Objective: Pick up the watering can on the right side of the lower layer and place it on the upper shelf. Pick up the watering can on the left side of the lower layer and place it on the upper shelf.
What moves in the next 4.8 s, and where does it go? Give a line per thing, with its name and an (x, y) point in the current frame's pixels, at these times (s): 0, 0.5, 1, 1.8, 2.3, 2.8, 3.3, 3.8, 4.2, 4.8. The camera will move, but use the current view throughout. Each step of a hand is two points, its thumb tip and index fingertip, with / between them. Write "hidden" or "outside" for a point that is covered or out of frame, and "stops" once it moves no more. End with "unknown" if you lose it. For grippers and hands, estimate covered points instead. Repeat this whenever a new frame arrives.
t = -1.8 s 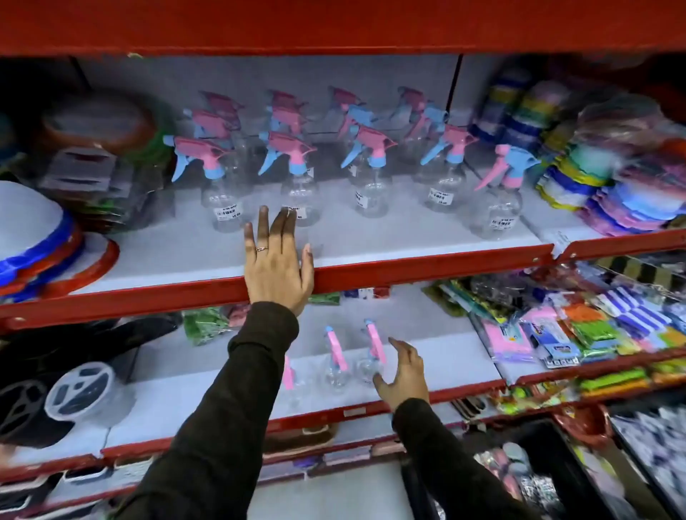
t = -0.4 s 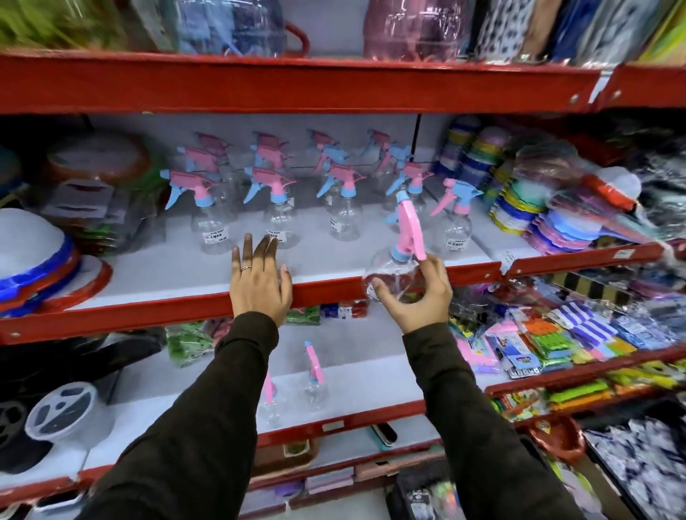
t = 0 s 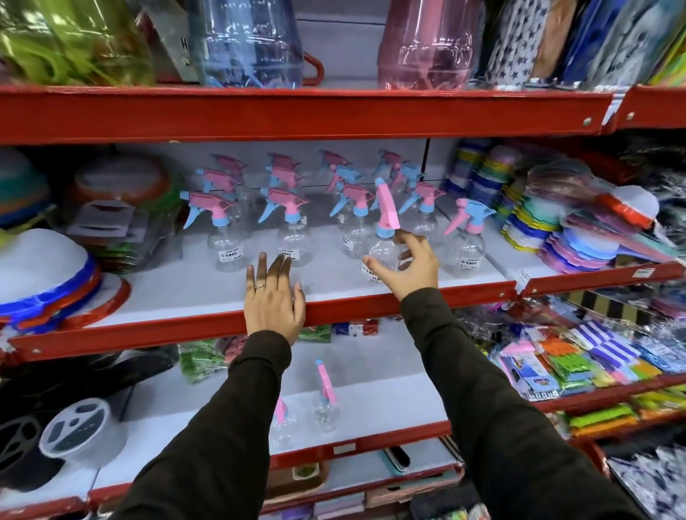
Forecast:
clear spray bottle with pink head and blue trigger: (384, 241) (374, 250) (371, 248) stops
clear spray bottle with pink head and blue trigger: (326, 399) (326, 399) (326, 399) (326, 399) (326, 399) (326, 399) (328, 392) (329, 380) (312, 305) (292, 252)
left hand: (295, 286)/(284, 262) (295, 285)/(286, 263) (296, 287)/(285, 265) (296, 287)/(285, 265) (273, 291)/(258, 266) (225, 294)/(208, 273) stops
right hand: (366, 258)/(389, 234) (361, 266)/(384, 248) (356, 266)/(383, 247) (359, 266)/(391, 236) (354, 296)/(373, 265) (344, 402)/(346, 377) (310, 418)/(329, 390) (310, 406)/(332, 375) (286, 337)/(317, 304) (273, 274)/(302, 253)

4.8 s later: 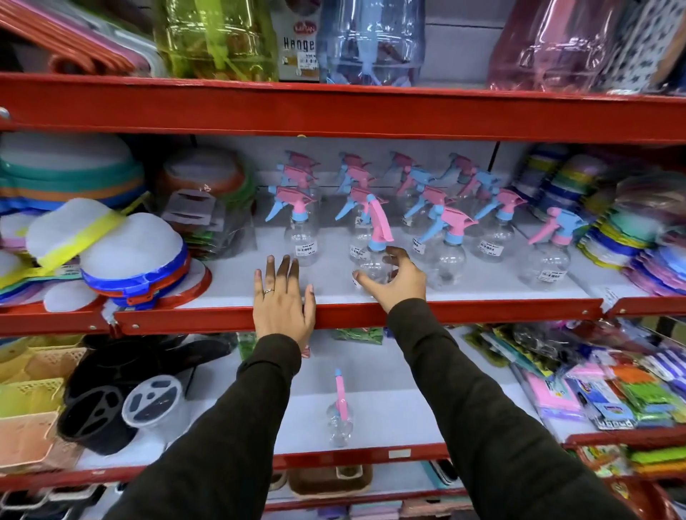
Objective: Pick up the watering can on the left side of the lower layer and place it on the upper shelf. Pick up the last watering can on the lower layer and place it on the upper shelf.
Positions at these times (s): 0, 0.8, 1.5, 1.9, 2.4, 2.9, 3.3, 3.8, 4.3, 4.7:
clear spray bottle with pink head and blue trigger: (341, 412) (341, 412) (341, 412) (341, 412) (341, 412) (341, 407) (337, 398) (336, 327) (303, 249) (300, 253)
left hand: (308, 286)/(291, 263) (308, 288)/(291, 265) (307, 288)/(291, 266) (308, 289)/(292, 267) (265, 290)/(250, 267) (263, 290)/(248, 268) (264, 290)/(249, 269) (262, 290)/(248, 269) (262, 294)/(247, 271) (262, 296)/(249, 275)
right hand: (355, 271)/(381, 252) (362, 271)/(385, 247) (360, 270)/(388, 244) (367, 279)/(389, 255) (347, 380)/(351, 360) (319, 432)/(345, 408) (313, 420)/(341, 394) (311, 356)/(345, 329) (283, 277)/(314, 254) (287, 282)/(314, 261)

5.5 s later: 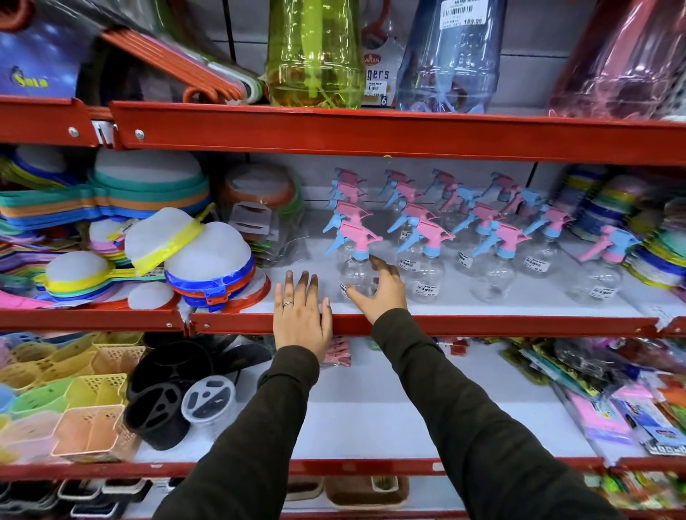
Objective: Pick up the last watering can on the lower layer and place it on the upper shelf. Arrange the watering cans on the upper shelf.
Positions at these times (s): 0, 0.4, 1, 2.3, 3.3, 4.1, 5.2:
clear spray bottle with blue head and pink trigger: (606, 266) (606, 266) (606, 266) (606, 266) (606, 266) (606, 266) (574, 267)
left hand: (325, 300)/(311, 279) (335, 283)/(322, 272) (341, 277)/(343, 281) (424, 274)/(424, 286) (507, 271)/(479, 263) (569, 295)/(549, 278) (579, 275)/(560, 271)
right hand: (345, 288)/(368, 260) (353, 287)/(382, 262) (355, 296)/(381, 268) (438, 293)/(445, 273) (532, 285)/(526, 268) (610, 293)/(599, 284) (600, 286)/(592, 272)

